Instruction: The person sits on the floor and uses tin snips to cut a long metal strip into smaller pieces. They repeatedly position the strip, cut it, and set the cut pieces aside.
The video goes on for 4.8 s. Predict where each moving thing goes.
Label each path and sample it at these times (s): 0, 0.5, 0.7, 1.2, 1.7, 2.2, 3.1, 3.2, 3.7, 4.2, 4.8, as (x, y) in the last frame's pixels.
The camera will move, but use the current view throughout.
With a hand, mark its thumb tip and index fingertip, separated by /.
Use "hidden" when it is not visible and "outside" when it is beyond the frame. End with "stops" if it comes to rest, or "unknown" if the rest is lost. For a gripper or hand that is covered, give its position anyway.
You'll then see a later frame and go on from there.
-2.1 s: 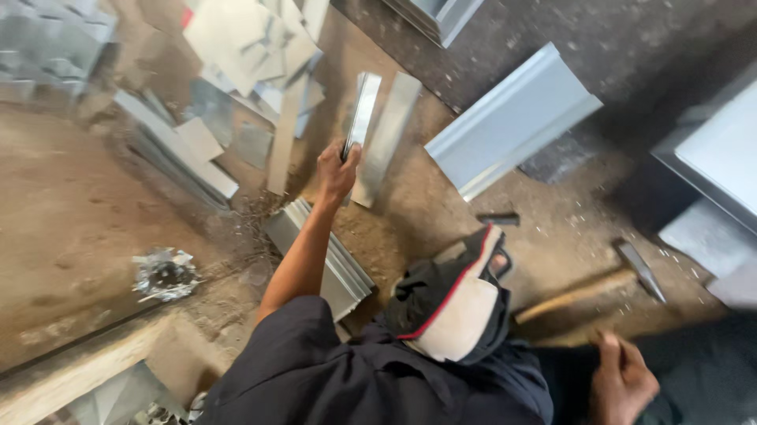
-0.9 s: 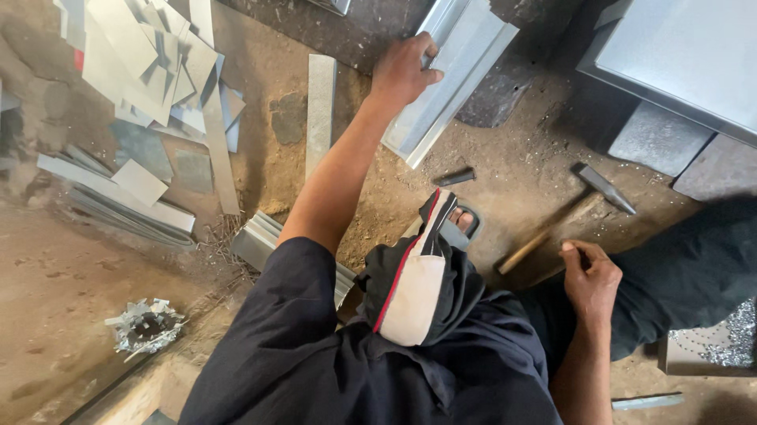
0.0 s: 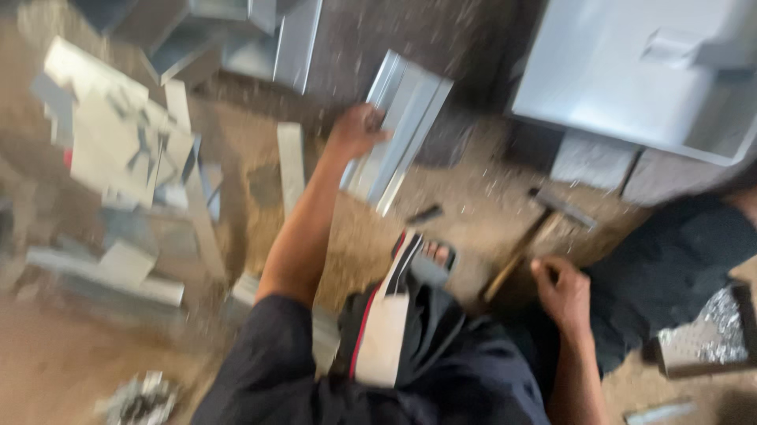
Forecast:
long folded metal strip: (394, 130) (399, 129) (395, 133) (411, 125) (456, 155) (458, 162) (412, 166) (406, 164) (452, 164) (505, 208) (543, 238)
ridged sheet metal panel: (397, 132) (399, 131) (396, 133) (409, 124) (449, 154) (451, 159) (448, 162) (441, 158) (393, 109) stops
left hand: (389, 131)/(379, 113) (397, 133)/(363, 85) (393, 134)/(376, 109) (404, 124)/(395, 102) (447, 148)/(437, 125) (429, 128)/(429, 137) (417, 164)/(394, 115) (408, 160)/(394, 118) (455, 161)/(450, 136) (470, 135)/(465, 151) (471, 216)/(469, 225)
right hand: (536, 263)/(540, 258) (534, 263)/(538, 259) (534, 260)/(538, 256) (507, 250)/(509, 243) (482, 184)/(467, 181) (465, 193)/(453, 199) (449, 206)/(444, 209) (446, 201)/(440, 197) (478, 154)/(483, 121) (679, 187)/(613, 207) outside/(677, 292)

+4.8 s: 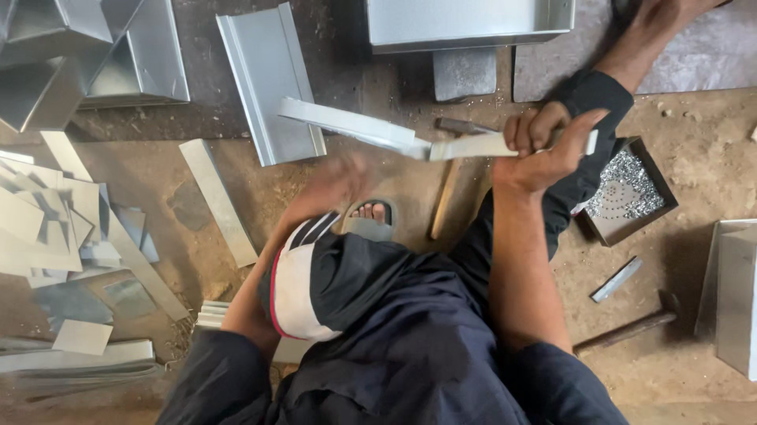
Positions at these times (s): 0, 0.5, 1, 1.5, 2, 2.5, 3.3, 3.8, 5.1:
long folded metal strip: (432, 150) (492, 98) (483, 93) (471, 102) (483, 100) (463, 88) (519, 108) (485, 78) (461, 70)
hammer with light wooden handle: (450, 179) (450, 179) (450, 179) (450, 179) (450, 179) (450, 179) (450, 179) (450, 179) (496, 109)
left hand: (369, 156)/(374, 167) (442, 118)/(419, 94) (430, 108)/(400, 93) (425, 120)/(398, 102) (414, 99)/(404, 98) (419, 98)/(403, 96) (489, 273)/(504, 265) (426, 82)/(411, 52) (439, 79)/(421, 73)
right hand: (609, 123)/(553, 152) (717, 79)/(634, 113) (660, 61)/(651, 46) (617, 67)/(593, 78) (635, 37)/(621, 43) (551, 108)/(544, 113) (596, 328)/(595, 343) (449, 184)/(464, 177) (489, 139)/(492, 159)

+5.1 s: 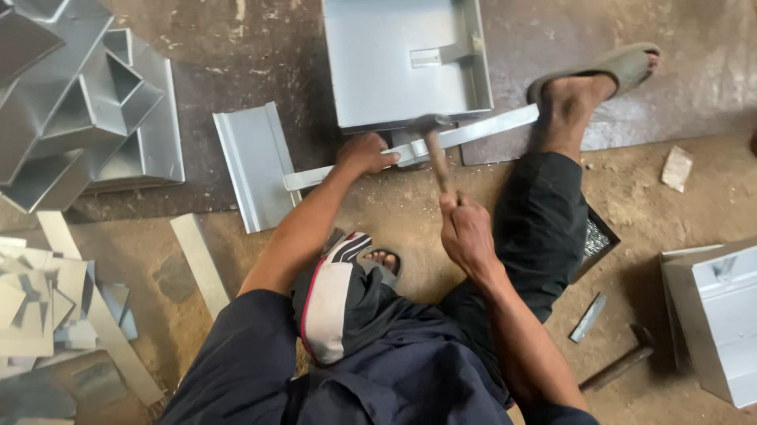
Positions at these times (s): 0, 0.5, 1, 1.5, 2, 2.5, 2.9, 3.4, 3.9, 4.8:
long folded metal strip: (414, 149) (415, 150) (414, 152) (416, 151) (408, 146) (423, 149) (412, 162) (400, 165) (401, 164) (391, 160)
hammer with light wooden handle: (442, 175) (464, 191) (446, 195) (457, 202) (432, 244) stops
left hand: (399, 158)/(384, 154) (398, 159)/(383, 158) (398, 162)/(384, 159) (399, 161)/(384, 149) (384, 152)/(383, 145) (372, 189)/(373, 155) (361, 183)/(365, 159) (368, 189)/(367, 184) (367, 175)/(362, 163) (353, 172)/(347, 144)
right hand: (442, 199)/(448, 216) (454, 205)/(453, 211) (445, 212)/(448, 218) (457, 218)/(453, 245) (441, 229)/(458, 229) (463, 144)/(459, 146) (459, 155)/(453, 156) (460, 172)/(455, 176) (440, 180)/(444, 174) (396, 166)/(409, 164)

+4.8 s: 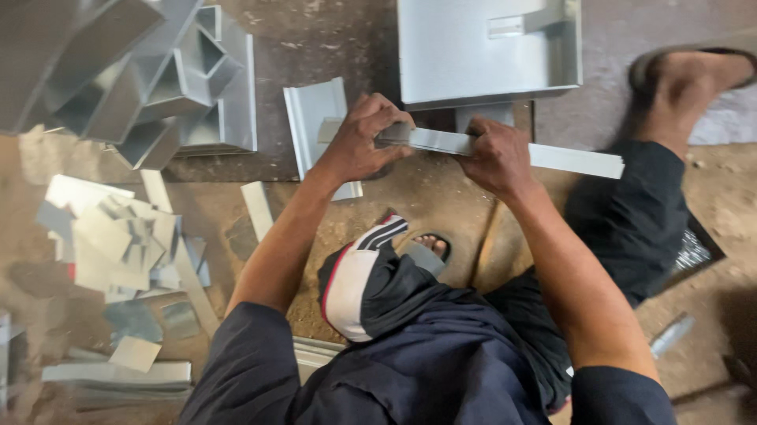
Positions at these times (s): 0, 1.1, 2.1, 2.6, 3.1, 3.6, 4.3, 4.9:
long folded metal strip: (455, 143) (472, 130) (480, 128) (485, 113) stops
left hand: (413, 154)/(409, 124) (438, 150)/(439, 128) (473, 162)/(472, 135) (490, 224)/(516, 222) (518, 249)/(533, 251) (543, 259)/(561, 259) (539, 254)/(553, 252) (553, 263)/(570, 261)
right hand: (460, 150)/(474, 148) (486, 129)/(502, 122) (576, 370)/(573, 370) outside outside (659, 158)/(672, 160) (658, 156)/(669, 151) (639, 154)/(646, 145)

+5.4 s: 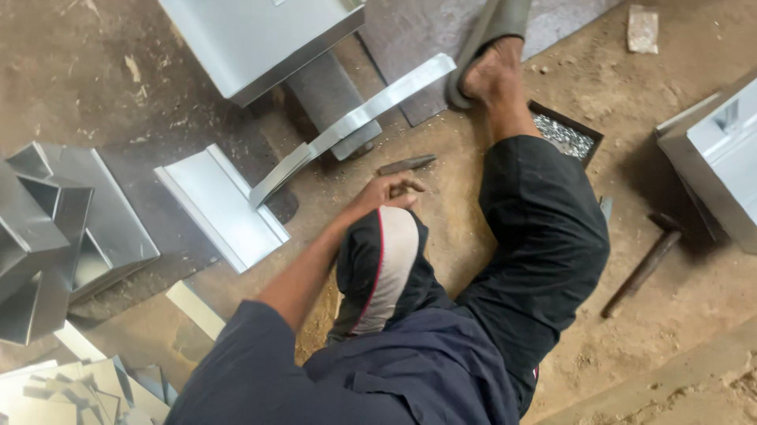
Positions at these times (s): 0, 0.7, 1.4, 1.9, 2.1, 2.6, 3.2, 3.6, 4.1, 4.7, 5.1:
long folded metal strip: (345, 128) (358, 137) (353, 138) (349, 138) (340, 129) (342, 99) (348, 123) (346, 127) (353, 116) (345, 121) (353, 121)
long steel tin snips: hidden (455, 184) (439, 172) (389, 183) (389, 197) (372, 182) (371, 187) (367, 188) (371, 189) (435, 181) (435, 181)
left hand: (416, 201)/(422, 191) (303, 166)/(314, 151) (305, 170)/(300, 160) (308, 155)/(304, 147) (302, 156)/(296, 147) (283, 147)/(279, 141) (297, 162)/(293, 154) (295, 159)/(292, 152) (292, 151)/(293, 142) (320, 167)/(298, 149) (311, 147)/(295, 132)
right hand: (475, 181)/(473, 168) (468, 206)/(466, 199) (432, 214)/(435, 215) (406, 224)/(402, 225) (404, 238)/(399, 234) (385, 219)/(381, 208) (380, 214)/(380, 213) (379, 214)/(384, 223) (388, 224)/(383, 221) (403, 154)/(418, 117) (389, 139)/(391, 118)

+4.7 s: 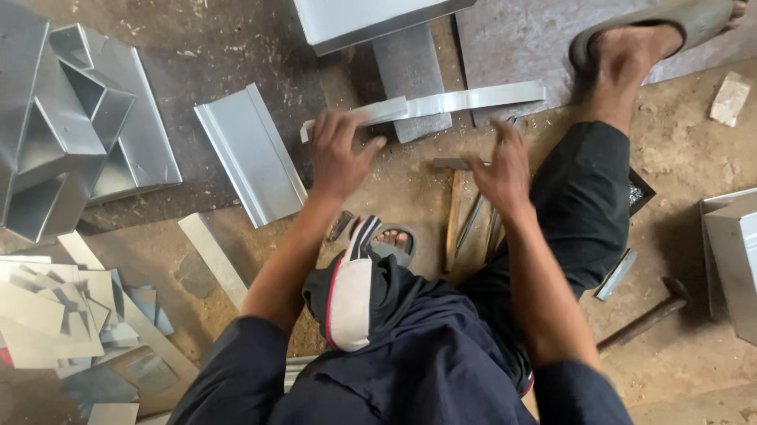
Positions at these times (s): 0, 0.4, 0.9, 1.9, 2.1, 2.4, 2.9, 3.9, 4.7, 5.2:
long folded metal strip: (423, 106) (429, 107) (422, 128) (498, 71) (526, 64) (507, 66) (517, 61) (484, 80) (473, 58) (467, 66)
hammer with light wooden handle: (455, 210) (455, 210) (455, 210) (455, 210) (455, 210) (455, 210) (455, 210) (455, 210) (470, 196) (463, 150)
left hand: (381, 145)/(365, 121) (377, 122)/(364, 100) (310, 88)/(304, 105) (366, 94)/(376, 99) (361, 96)/(371, 101) (389, 121)/(376, 115) (390, 84)/(376, 70) (387, 98)/(370, 94) (392, 110)/(389, 115) (393, 114)/(390, 114)
right hand: (465, 155)/(494, 123) (452, 133)/(460, 112) (456, 130)/(471, 139) (538, 116)/(566, 91) (425, 98)/(456, 105) (414, 88)/(416, 99) (417, 86)/(444, 105) (459, 93)/(472, 112) (461, 205)/(466, 210) (447, 167)/(452, 180)

